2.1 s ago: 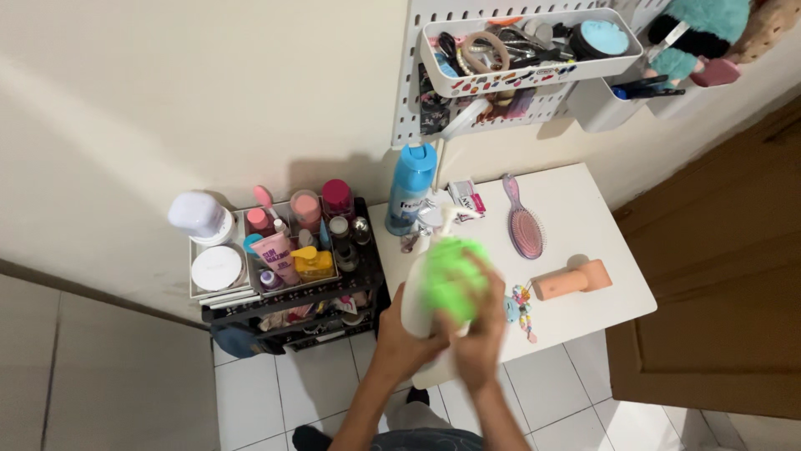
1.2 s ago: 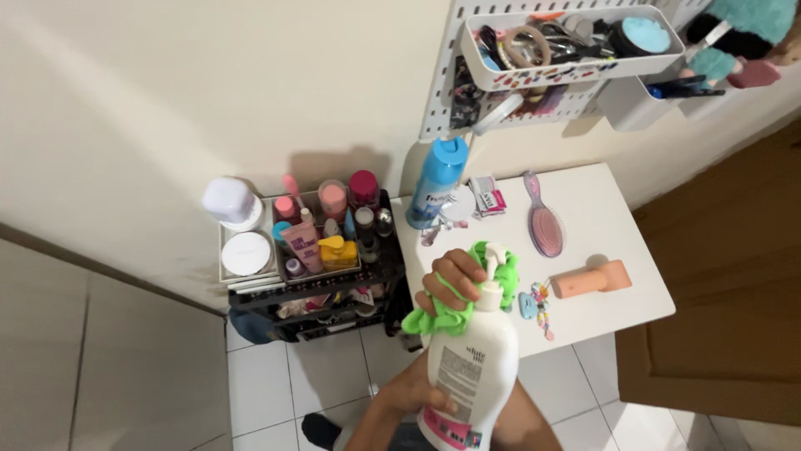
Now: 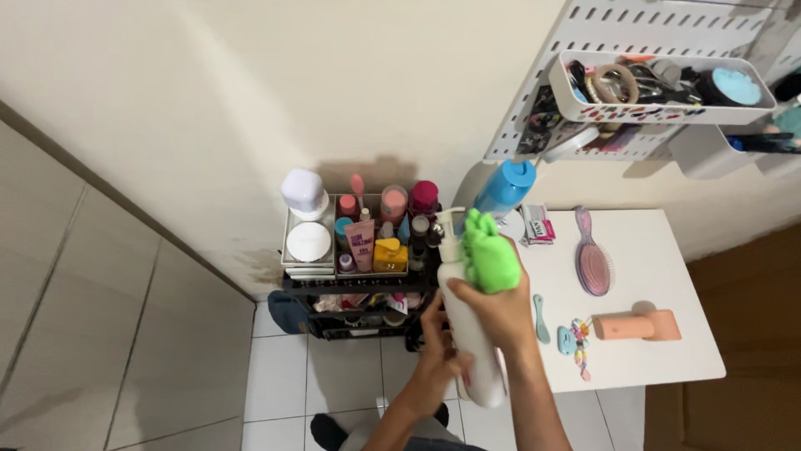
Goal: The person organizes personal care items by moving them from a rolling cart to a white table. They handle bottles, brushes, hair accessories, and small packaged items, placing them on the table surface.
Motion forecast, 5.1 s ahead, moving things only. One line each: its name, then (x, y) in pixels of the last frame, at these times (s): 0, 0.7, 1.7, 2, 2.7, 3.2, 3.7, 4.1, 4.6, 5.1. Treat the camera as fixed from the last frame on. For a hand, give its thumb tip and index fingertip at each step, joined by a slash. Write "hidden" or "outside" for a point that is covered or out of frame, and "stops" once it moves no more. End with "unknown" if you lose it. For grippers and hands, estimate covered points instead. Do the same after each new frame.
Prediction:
white lotion pump bottle: (468, 319) (439, 241) (429, 252) (436, 255) (468, 233) (462, 210) (464, 194) stops
green cloth: (489, 254) (448, 300) (467, 327) (465, 312) (526, 305) stops
shiny silver hair claw: (483, 239) (483, 239) (483, 239) (483, 239) (483, 239) (483, 239) (483, 239) (483, 239) (483, 239) (503, 245)
left hand: (476, 351)/(443, 285) (447, 262)/(416, 217) (433, 264)/(421, 240) (446, 276)/(427, 245) (487, 242)/(458, 219) (481, 221)/(459, 193) (472, 206)/(457, 172) (472, 203)/(453, 183) (479, 235)/(477, 219) (503, 257)/(503, 234)
right hand: (452, 279)/(476, 233) (432, 290)/(478, 244) (474, 317)/(475, 291) (460, 332)/(480, 294) (460, 277)/(492, 236) (457, 248)/(472, 222) (459, 222)/(461, 215) (474, 239)/(478, 233) (488, 252)/(494, 232) (523, 249)/(526, 239)

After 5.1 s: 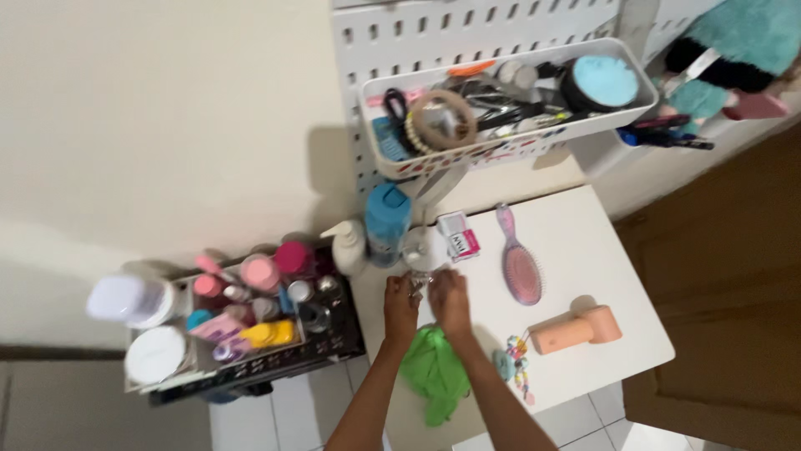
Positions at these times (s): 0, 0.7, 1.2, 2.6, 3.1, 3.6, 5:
small black hair tie: hidden hidden hidden (452, 385) (376, 373) hidden hidden
shiny silver hair claw: (421, 277) (425, 243) (413, 249) stops
left hand: (417, 298)/(412, 272) (428, 244)/(421, 232) (414, 297)/(418, 279) (424, 369)/(424, 366) (355, 374)/(357, 368) (319, 385)/(320, 375) (455, 274)/(457, 266)
right hand: (435, 287)/(435, 274) (433, 244)/(434, 236) (438, 351)/(433, 309) (453, 387)/(461, 387) (378, 373)/(376, 364) (342, 355)/(342, 341) (519, 281)/(514, 280)

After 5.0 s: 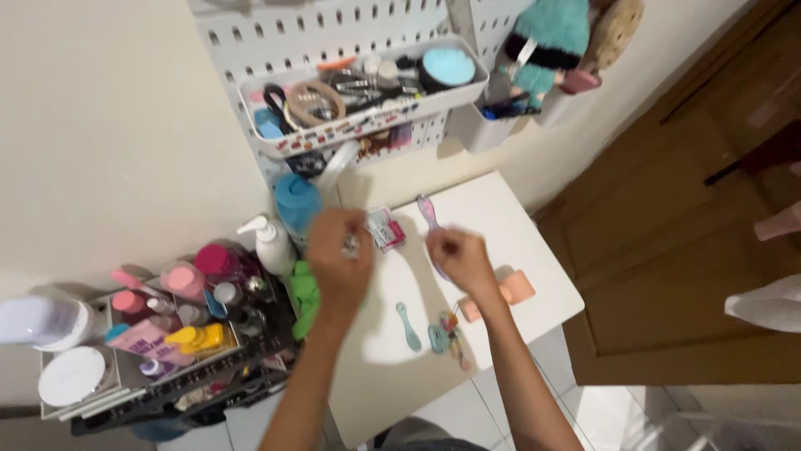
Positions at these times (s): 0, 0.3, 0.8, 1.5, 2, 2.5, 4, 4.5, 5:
light blue hair clip: (438, 338) (438, 338) (442, 336) (319, 327) (192, 330) (161, 302) (358, 106) (374, 118) (374, 118)
left hand: (361, 229)/(359, 221) (430, 305)/(430, 302) (430, 341)/(432, 338) (319, 330)/(318, 324) (164, 361)/(162, 352) (143, 332)/(58, 309) (289, 133)/(275, 105) (343, 162)/(349, 148) (392, 258)/(396, 246)
right hand: (434, 245)/(431, 246) (444, 337)/(438, 321) (441, 346)/(443, 325) (328, 335)/(324, 329) (196, 330)/(206, 326) (157, 302)/(166, 298) (360, 99)/(344, 76) (425, 92)/(394, 88) (447, 230)/(432, 228)

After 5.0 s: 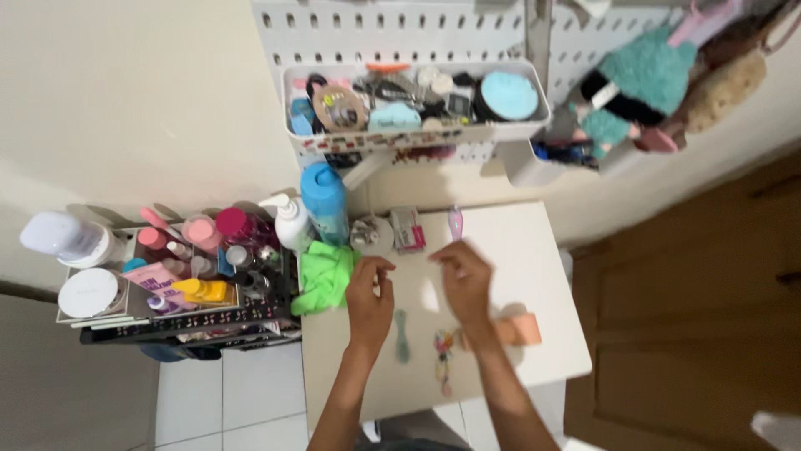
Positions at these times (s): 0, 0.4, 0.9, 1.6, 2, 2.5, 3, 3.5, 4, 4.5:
pink hairbrush: (456, 233) (456, 233) (456, 233) (488, 259) (555, 278) outside (762, 136) (723, 150) (705, 145) (705, 145)
small teal applicator: (402, 337) (402, 337) (401, 313) (409, 315) stops
left hand: (381, 278)/(388, 268) (360, 335)/(364, 326) (362, 365)/(365, 362) (454, 298)/(456, 295) (504, 299)/(506, 265) (746, 212)/(759, 179) (666, 195)/(680, 182) (657, 203)/(663, 177) (582, 237)/(584, 236) (453, 326)/(450, 325)
right hand: (450, 263)/(433, 258) (402, 350)/(405, 339) (399, 336)/(410, 327) (457, 285)/(486, 275) (518, 293)/(524, 279) outside (711, 151)/(750, 119) (682, 172)/(741, 139) (589, 247)/(614, 223) (477, 370)/(477, 366)

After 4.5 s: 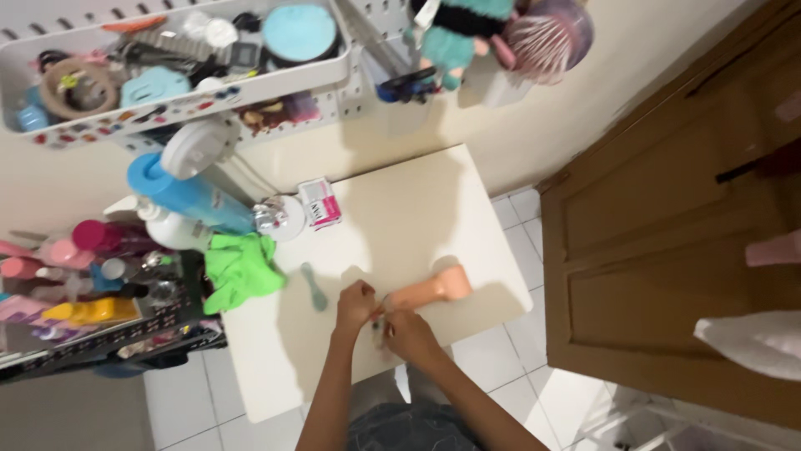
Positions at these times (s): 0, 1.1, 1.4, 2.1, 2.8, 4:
peach handheld fan with beaded strap: (429, 291) (467, 275) (483, 222) (725, 84) (648, 39) hidden
left hand: (373, 293)/(371, 291) (462, 241)/(468, 232) (565, 202)/(564, 162) outside outside (325, 270)/(326, 265)
right hand: (387, 335)/(388, 330) (502, 236)/(470, 227) (596, 183)/(587, 168) outside outside (349, 254)/(341, 248)

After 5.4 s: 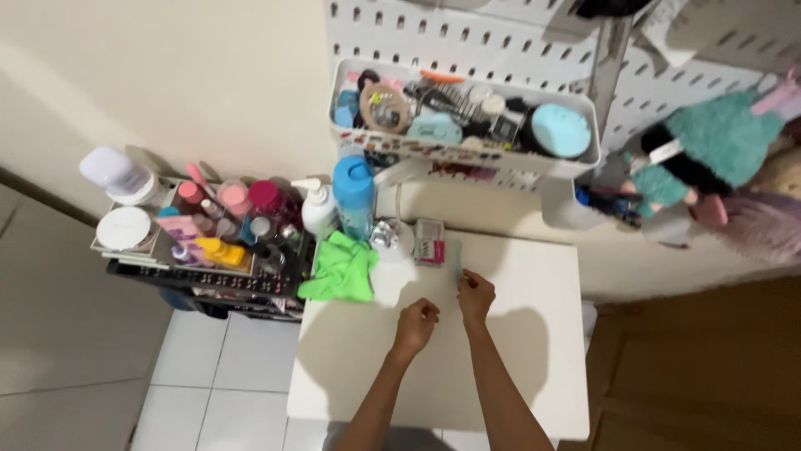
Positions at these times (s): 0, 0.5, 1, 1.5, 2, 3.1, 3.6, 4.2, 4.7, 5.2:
small teal applicator: (458, 264) (450, 246) stops
clear plastic zip bag: hidden hidden hidden hidden hidden (251, 286) (248, 294) (161, 368) (120, 409) outside
left hand: (431, 311)/(437, 313) (409, 306)/(410, 304) (330, 319)/(338, 323) (246, 355)/(252, 349) (220, 368)/(226, 352) (218, 326)/(226, 323) (209, 342)/(214, 336) (139, 366)/(158, 354) (96, 397)/(134, 376) (103, 450)/(136, 419)
right hand: (463, 278)/(463, 271) (446, 291)/(450, 283) (348, 318)/(338, 321) (253, 356)/(250, 346) (228, 359)/(224, 343) (243, 276)/(242, 280) (252, 325)/(252, 320) (195, 405)/(186, 389) (97, 430)/(119, 398) outside

